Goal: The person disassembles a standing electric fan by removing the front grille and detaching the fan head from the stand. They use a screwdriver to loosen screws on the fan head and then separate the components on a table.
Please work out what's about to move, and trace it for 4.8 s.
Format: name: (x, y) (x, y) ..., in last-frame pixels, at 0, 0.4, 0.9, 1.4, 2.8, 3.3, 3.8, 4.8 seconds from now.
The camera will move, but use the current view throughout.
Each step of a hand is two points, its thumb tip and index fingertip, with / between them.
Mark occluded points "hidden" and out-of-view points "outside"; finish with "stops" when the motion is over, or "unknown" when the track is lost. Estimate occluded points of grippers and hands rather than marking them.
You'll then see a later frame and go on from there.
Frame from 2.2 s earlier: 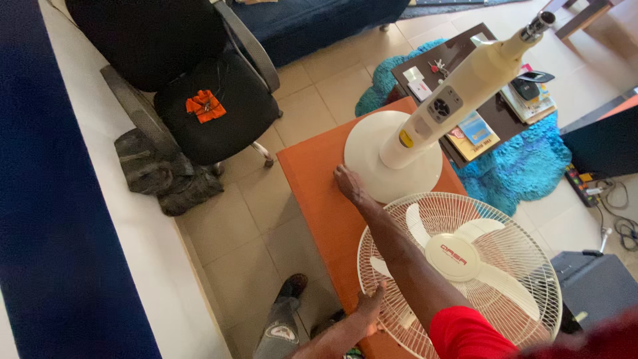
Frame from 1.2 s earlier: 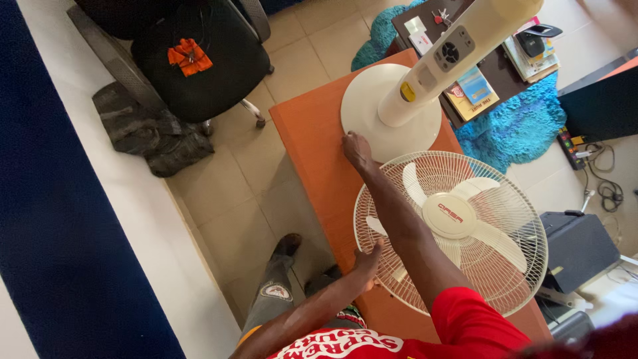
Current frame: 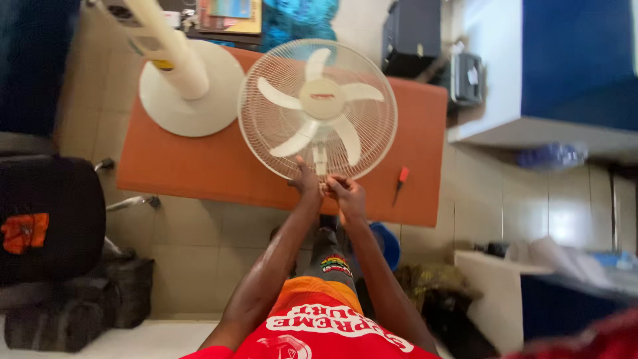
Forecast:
small metal screw: (327, 179) (336, 185) (334, 185) (326, 183) (328, 188) (330, 185) (329, 188) (340, 186)
left hand: (298, 156)/(288, 184) (303, 156)/(299, 176) (302, 162)/(304, 179) (300, 163)/(296, 180) (302, 165)/(298, 186) (303, 163)/(305, 178) (300, 168)/(294, 189) (302, 167)/(303, 178)
right hand: (332, 180)/(331, 178) (340, 183)/(336, 184) (338, 183)/(336, 181) (331, 182)/(328, 180) (333, 183)/(332, 184) (334, 182)/(333, 185) (330, 186)/(329, 189) (345, 188)/(343, 190)

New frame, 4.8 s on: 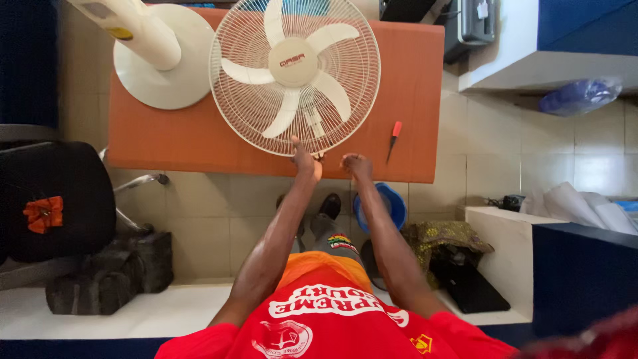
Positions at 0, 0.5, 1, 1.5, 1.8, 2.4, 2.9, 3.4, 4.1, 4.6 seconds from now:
small metal screw: (339, 151) (345, 149) (334, 142) (326, 140) (326, 141) (327, 146) (327, 148) stops
left hand: (294, 136)/(298, 145) (292, 130)/(304, 137) (290, 128)/(309, 133) (289, 126)/(307, 125) (290, 127)/(307, 128) (292, 131)/(309, 135) (291, 135)/(306, 139) (295, 133)/(303, 148) stops
right hand: (345, 153)/(343, 155) (343, 145)/(345, 148) (341, 145)/(342, 141) (329, 139)/(329, 138) (329, 139)/(328, 138) (331, 146)/(330, 143) (330, 149)/(329, 147) (328, 151)/(331, 146) (325, 154)/(328, 149) (325, 151)/(327, 151)

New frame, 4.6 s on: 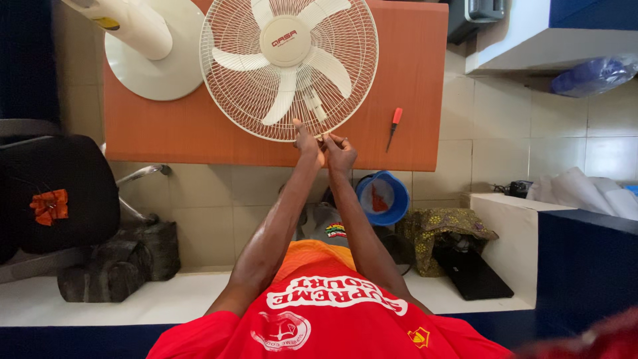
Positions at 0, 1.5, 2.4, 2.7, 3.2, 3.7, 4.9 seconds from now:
left hand: (294, 120)/(301, 136) (294, 123)/(300, 136) (299, 115)/(305, 137) (298, 114)/(317, 125) (298, 114)/(322, 120) (302, 118)/(311, 123) (234, 73)/(200, 79)

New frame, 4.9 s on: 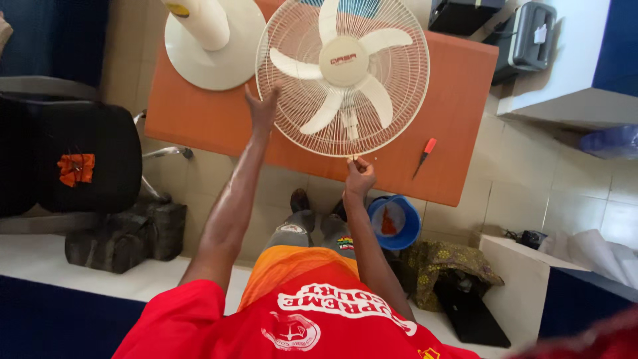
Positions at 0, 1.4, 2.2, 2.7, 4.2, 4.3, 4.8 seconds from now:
white fan head with wire grille: (342, 73) (339, 94) (328, 96) (331, 87) (354, 96) (356, 96) (358, 91)
left hand: (279, 87)/(246, 86) outside (411, 59)/(415, 54) (382, 139)/(405, 133) (381, 167)/(390, 162) (385, 172)/(394, 165) (388, 174)/(394, 165)
right hand: (351, 158)/(356, 157) (362, 184)/(369, 184) (355, 185)/(362, 185) (359, 182)/(362, 183) (385, 169)/(389, 164) (387, 171)/(389, 166) (390, 173)/(389, 166)

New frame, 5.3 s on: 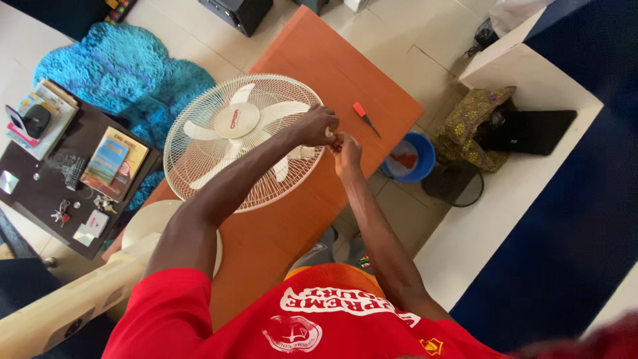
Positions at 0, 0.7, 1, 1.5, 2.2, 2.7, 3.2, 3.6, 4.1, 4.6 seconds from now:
left hand: (334, 139)/(328, 133) (333, 138)/(329, 128) (330, 135)/(331, 126) (332, 135)/(333, 126) (332, 132)/(332, 126) (335, 129)/(333, 124) (334, 125)/(333, 123) (334, 123)/(334, 120) (334, 136)/(330, 122) (322, 134)/(318, 123)
right hand: (342, 133)/(336, 135) (344, 138)/(343, 134) (359, 155)/(363, 155) (345, 163)/(348, 163) (335, 135)/(333, 136) (337, 133)/(336, 135) (337, 132)/(334, 137) (335, 132)/(333, 135) (334, 130)/(331, 131) (327, 135)/(323, 136)

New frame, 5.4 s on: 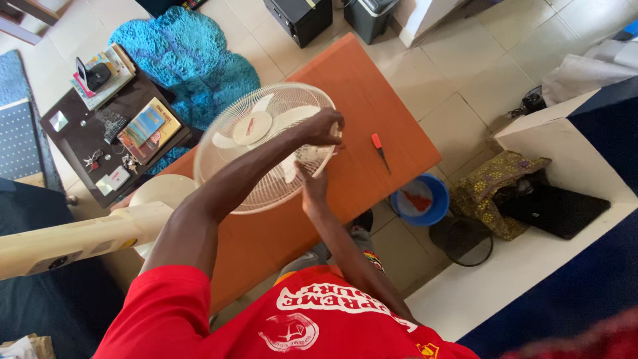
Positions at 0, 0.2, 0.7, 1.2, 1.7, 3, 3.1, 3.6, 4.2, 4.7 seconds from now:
white fan head with wire grille: (266, 146) (278, 145) (271, 145) (234, 157) (207, 181) (204, 205) stops
red-handled screwdriver: (380, 151) (380, 151) (380, 151) (380, 151) hidden (136, 171) (139, 175) (167, 173) (162, 169) (160, 170)
left hand: (338, 142)/(338, 129) (341, 126)/(335, 113) (288, 106)/(280, 97) (237, 154)/(225, 143) (206, 185)/(192, 177) (213, 214)/(199, 207) (212, 215)/(199, 209) (224, 216)/(210, 209) (220, 213)/(206, 212) (220, 213)/(205, 213)
right hand: (296, 163)/(316, 155) (302, 161)/(329, 150) (280, 173)/(305, 142) (243, 212)/(267, 162) (340, 129)/(344, 115) (163, 124)/(143, 99) (165, 130)/(148, 107) (182, 132)/(173, 110) (180, 126)/(170, 105) (176, 127)/(168, 106)

